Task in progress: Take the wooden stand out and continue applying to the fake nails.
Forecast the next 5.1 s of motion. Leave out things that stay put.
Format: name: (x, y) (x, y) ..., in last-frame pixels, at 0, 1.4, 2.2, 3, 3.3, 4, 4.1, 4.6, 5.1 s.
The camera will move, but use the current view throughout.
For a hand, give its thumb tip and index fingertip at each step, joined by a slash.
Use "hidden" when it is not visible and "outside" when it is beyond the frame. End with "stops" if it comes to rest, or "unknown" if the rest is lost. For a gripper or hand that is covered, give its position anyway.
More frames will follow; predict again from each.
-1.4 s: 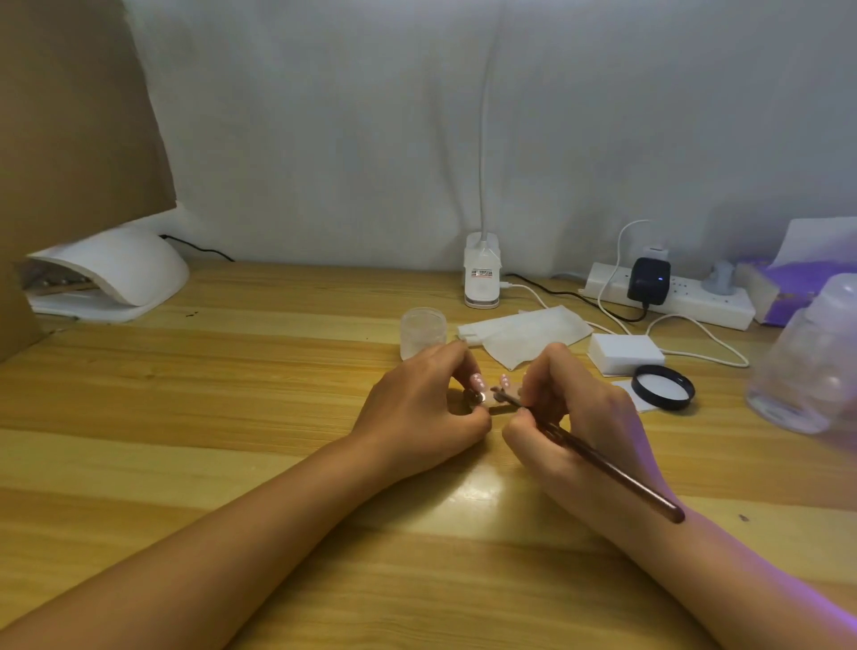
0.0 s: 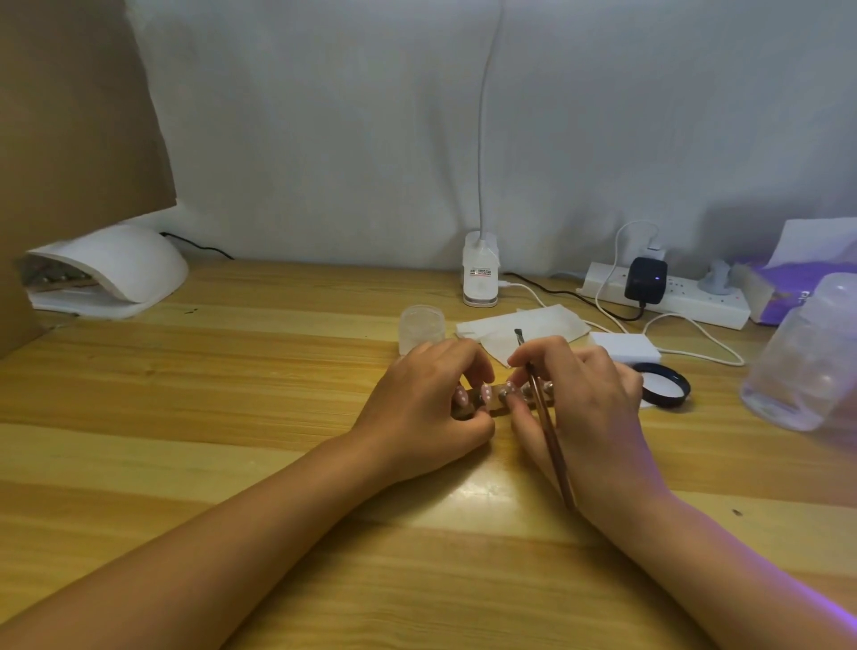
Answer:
rose-gold nail brush: (546, 422) (547, 425) (562, 406) (541, 408) (539, 409) (560, 409) (574, 414) (641, 395) (639, 387)
small translucent gel jar: (422, 328) (422, 328) (429, 343) (467, 356) (471, 361) (472, 360) (470, 358) (403, 336) hidden
wooden nail stand: (505, 399) (513, 370) stops
pink fake nail on metal holder: (528, 391) hidden hidden hidden hidden hidden hidden (545, 354) (545, 354)
left hand: (486, 409)/(487, 385) (494, 406)/(489, 391) (448, 359)/(410, 318) (492, 389)/(444, 328) (492, 394)/(449, 334) (500, 392)/(451, 336) (497, 387)/(446, 333) (428, 349)/(382, 321) (474, 369)/(453, 340)
right hand: (509, 400)/(511, 363) (499, 403)/(516, 364) (515, 364)/(541, 346) (504, 393)/(505, 384) (505, 392)/(506, 385) (531, 378)/(531, 373) (546, 379)/(534, 362) (547, 357)/(560, 368) (550, 362)/(557, 377)

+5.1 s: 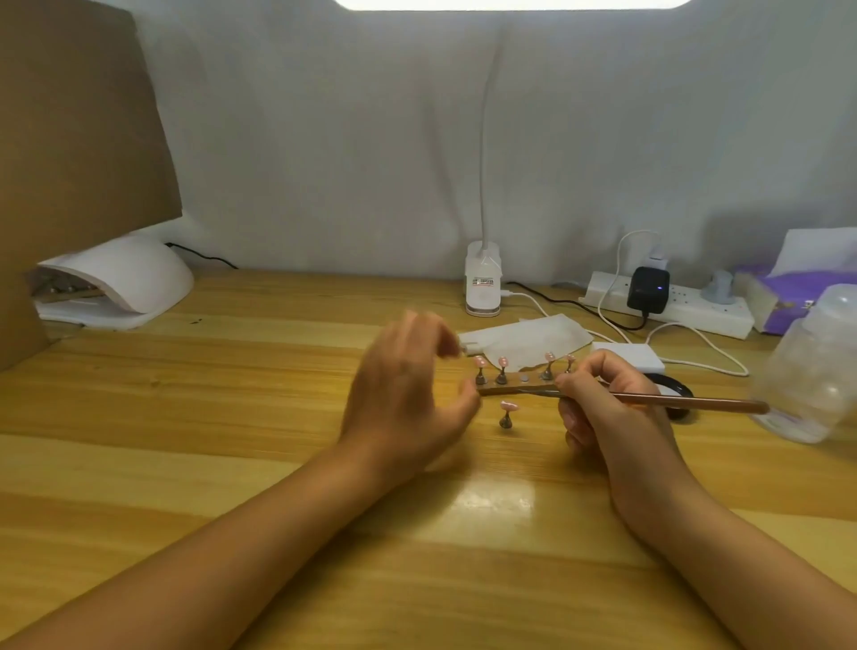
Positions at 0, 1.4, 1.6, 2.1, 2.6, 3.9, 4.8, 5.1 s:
rose-gold nail brush: (643, 399) (630, 408) (651, 404) (630, 406) (625, 414) (628, 416) (636, 412) (622, 359)
pink fake nail on metal holder: (508, 414) (506, 412) (506, 413) (502, 412) (503, 412) (498, 409) (495, 402) (501, 402)
left hand: (477, 381)/(456, 352) (508, 422)/(511, 418) (509, 421)/(510, 417) (505, 421)/(511, 416) (504, 421)/(509, 416) (506, 416)/(503, 412) (502, 406)/(501, 405) (500, 414)/(506, 408)
right hand: (553, 374)/(560, 390) (531, 388)/(542, 395) (545, 364)/(553, 384) (533, 371)/(539, 374) (529, 398)/(542, 405) (527, 391)/(536, 399) (539, 374)/(547, 376) (555, 364)/(539, 358)

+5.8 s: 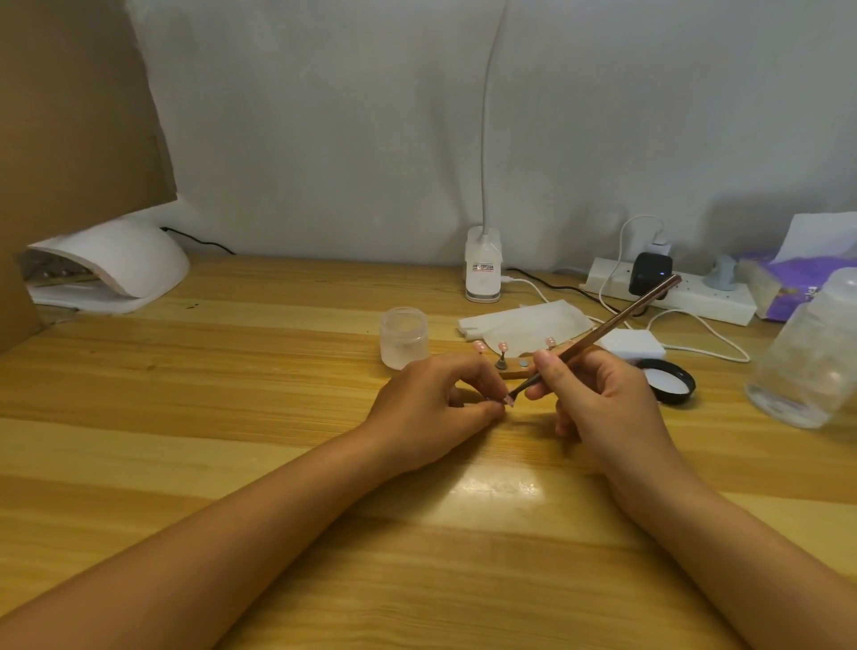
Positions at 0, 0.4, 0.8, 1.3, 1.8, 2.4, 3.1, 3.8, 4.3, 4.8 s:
rose-gold nail brush: (596, 335) (593, 336) (599, 337) (591, 342) (596, 342) (595, 342) (613, 345) stops
pink fake nail on metal holder: (508, 399) (504, 393) (504, 395) (499, 389) (501, 391) (499, 390) (501, 385) stops
left hand: (505, 408)/(509, 400) (502, 404)/(509, 396) (507, 407)/(508, 398) (503, 401)/(505, 394) (503, 400)/(508, 393) (501, 399)/(504, 395) (503, 392)/(508, 389) stops

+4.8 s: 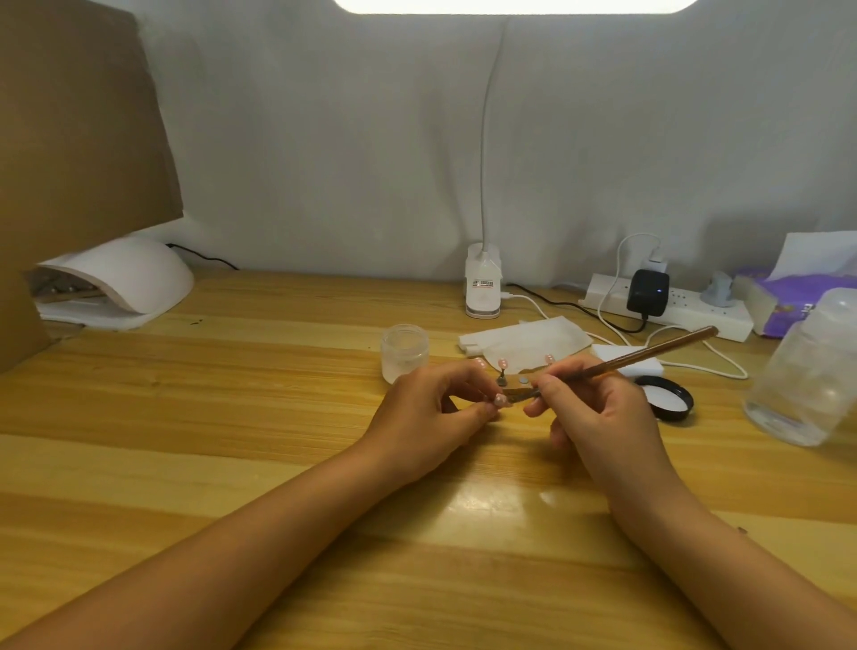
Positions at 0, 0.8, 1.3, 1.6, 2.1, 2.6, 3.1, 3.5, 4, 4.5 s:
rose-gold nail brush: (612, 365) (546, 419) (581, 411) (577, 412) (565, 416) (555, 414) (570, 400) (569, 401) (559, 403) (548, 403)
wooden nail stand: (518, 387) (518, 387) (518, 387) (518, 386) (518, 409) (519, 414) (519, 409) (518, 406) (518, 403) (513, 389)
pink fake nail on metal holder: (501, 399) (496, 405) (555, 375) (555, 374) (534, 395) (528, 400) (522, 398) (519, 391) (516, 388) (513, 373)
pink fake nail on metal holder: (549, 359) (549, 359) (549, 359) (549, 359) (548, 380) (548, 402) (555, 390) (554, 389) (551, 394) (526, 403)
left hand: (499, 406)/(504, 401) (501, 407)/(500, 378) (473, 385)/(458, 361) (498, 396)/(474, 354) (497, 423)/(488, 381) (499, 429)/(493, 391) (490, 418)/(487, 385) (488, 409)/(480, 379) (484, 402)/(476, 375) (489, 386)/(478, 343)
right hand: (539, 375)/(535, 376) (495, 414)/(518, 388) (540, 387)/(565, 363) (543, 381)/(571, 355) (535, 406)/(544, 381) (537, 417)/(535, 380) (550, 402)/(558, 368) (552, 403)/(557, 372) (544, 411)/(547, 380) (528, 412)/(536, 379)

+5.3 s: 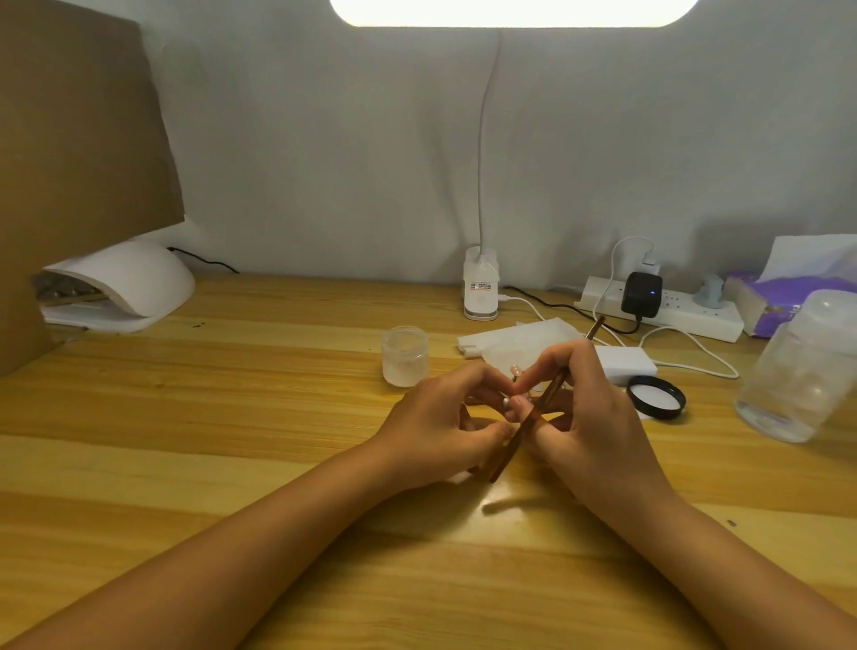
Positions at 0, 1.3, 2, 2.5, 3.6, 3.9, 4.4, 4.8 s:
rose-gold nail brush: (546, 399) (579, 430) (613, 417) (601, 424) (620, 418) (601, 424) (619, 411) (604, 421)
pink fake nail on metal holder: (513, 406) (498, 398) stops
left hand: (514, 425)/(518, 391) (495, 406)/(502, 406) (493, 409)/(496, 406) stops
right hand: (510, 413)/(530, 376) (535, 368)/(542, 395) (524, 386)/(533, 391) (510, 397)/(521, 400) (522, 393)/(532, 397) (510, 408)/(522, 406) (527, 379)/(535, 393) (514, 395)/(522, 400)

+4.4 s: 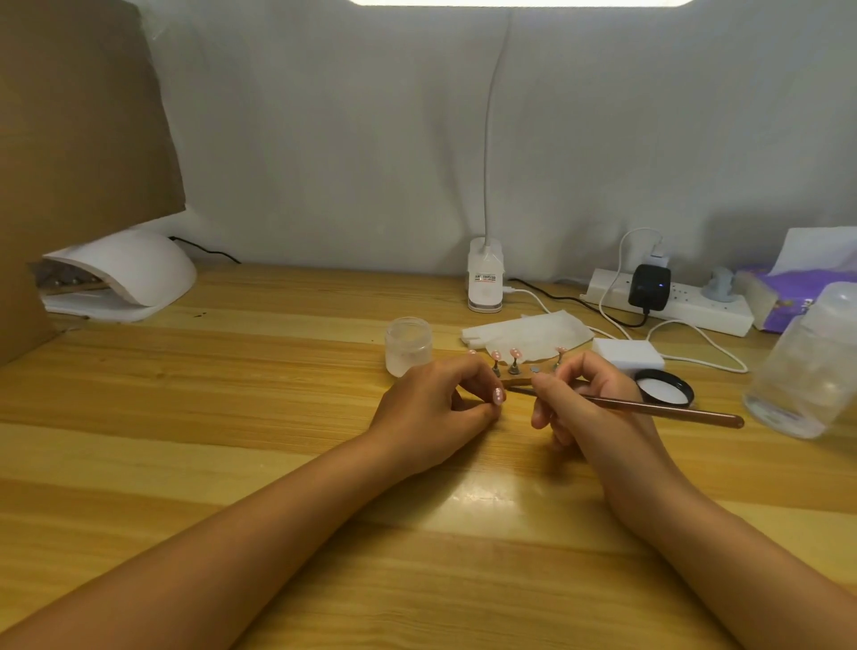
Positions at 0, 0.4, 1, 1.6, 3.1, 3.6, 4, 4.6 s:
rose-gold nail brush: (627, 405) (612, 415) (615, 407) (599, 417) (619, 405) stops
right hand: (533, 372)/(540, 386) (519, 388)/(527, 393) (527, 381)/(535, 392) (516, 387)/(527, 393) (536, 377)/(546, 395) (537, 389)/(548, 398) stops

